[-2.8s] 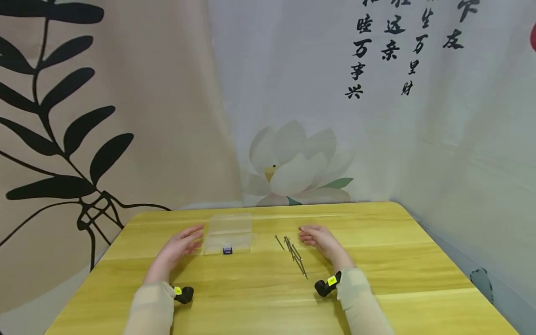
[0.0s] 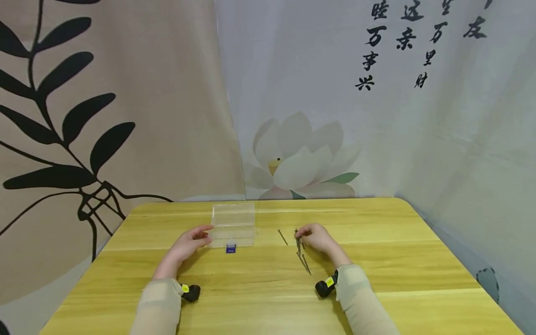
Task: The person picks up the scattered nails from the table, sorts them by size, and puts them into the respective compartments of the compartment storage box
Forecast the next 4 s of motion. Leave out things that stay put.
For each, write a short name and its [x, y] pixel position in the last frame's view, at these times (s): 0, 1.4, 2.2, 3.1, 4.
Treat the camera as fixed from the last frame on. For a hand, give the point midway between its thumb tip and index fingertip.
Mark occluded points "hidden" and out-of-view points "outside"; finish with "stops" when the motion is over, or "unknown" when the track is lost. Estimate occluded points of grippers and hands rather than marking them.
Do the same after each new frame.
long dark metal nail: [301, 242] [308, 243] [305, 244] [305, 232] [306, 210]
right hand: [293, 237] [302, 236] [305, 237] [309, 231] [309, 210]

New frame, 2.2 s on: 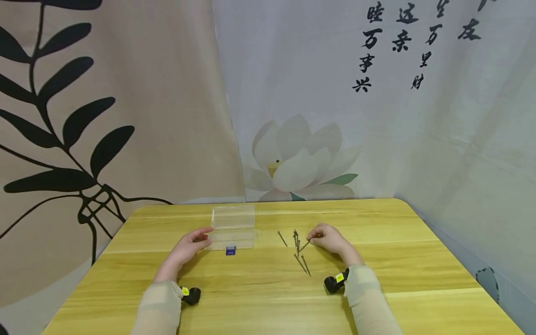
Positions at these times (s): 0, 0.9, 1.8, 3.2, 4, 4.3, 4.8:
long dark metal nail: [304, 246] [304, 234] [305, 211] [269, 198] [252, 203] [247, 208] [241, 222]
right hand: [305, 239] [308, 232] [307, 211] [271, 198] [255, 204] [251, 207] [244, 218]

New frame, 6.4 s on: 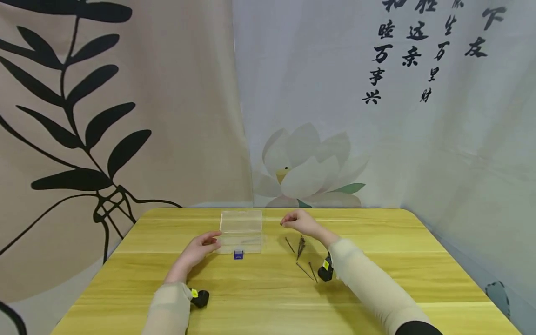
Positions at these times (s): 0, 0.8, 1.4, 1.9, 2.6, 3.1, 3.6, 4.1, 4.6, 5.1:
long dark metal nail: hidden [301, 251] [301, 255] [300, 256] [299, 251] [302, 239] [302, 223] [295, 213] [286, 206] [280, 197]
right hand: [277, 224] [301, 244] [301, 249] [301, 249] [303, 247] [305, 238] [304, 220] [297, 213] [289, 208] [283, 198]

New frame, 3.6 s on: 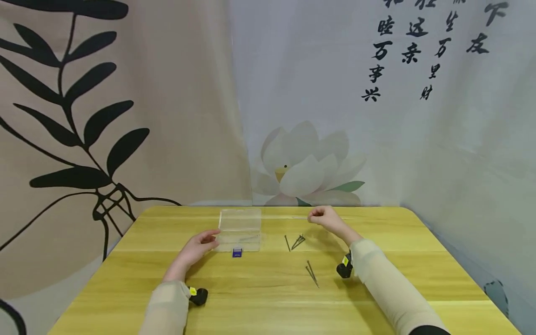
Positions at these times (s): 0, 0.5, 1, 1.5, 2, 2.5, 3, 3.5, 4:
long dark metal nail: [301, 221] [294, 212] [284, 205] [278, 196] [267, 200] [252, 221] [251, 231] [251, 235] hidden
right hand: [303, 219] [296, 212] [287, 206] [281, 196] [268, 200] [255, 220] [253, 227] [252, 231] [258, 226]

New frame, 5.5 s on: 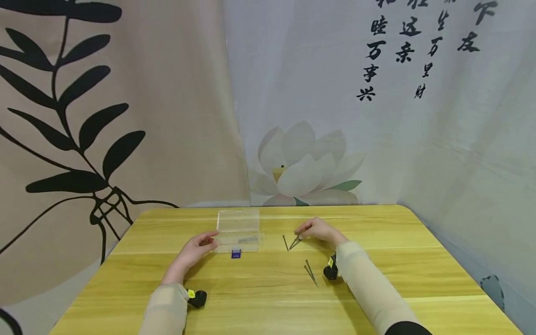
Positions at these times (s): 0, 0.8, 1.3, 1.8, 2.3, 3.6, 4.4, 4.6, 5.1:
long dark metal nail: [293, 242] [293, 241] [292, 237] [294, 232] [296, 227] [280, 211] [251, 217] [246, 225] [245, 232]
right hand: [292, 234] [294, 235] [296, 234] [296, 231] [299, 226] [283, 208] [254, 213] [247, 221] [244, 228]

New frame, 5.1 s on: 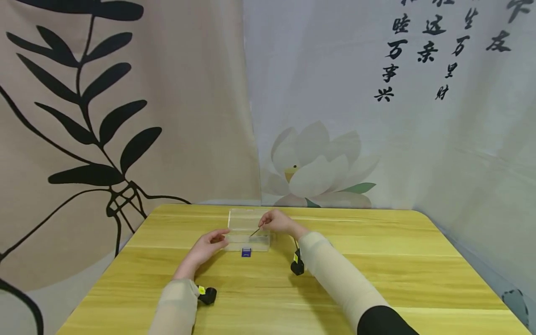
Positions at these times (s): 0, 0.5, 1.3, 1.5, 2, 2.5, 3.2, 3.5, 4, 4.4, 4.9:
right hand: [255, 228] [256, 227] [302, 235] [310, 246] [313, 257] [314, 262] [315, 265] [316, 265] [317, 264] stops

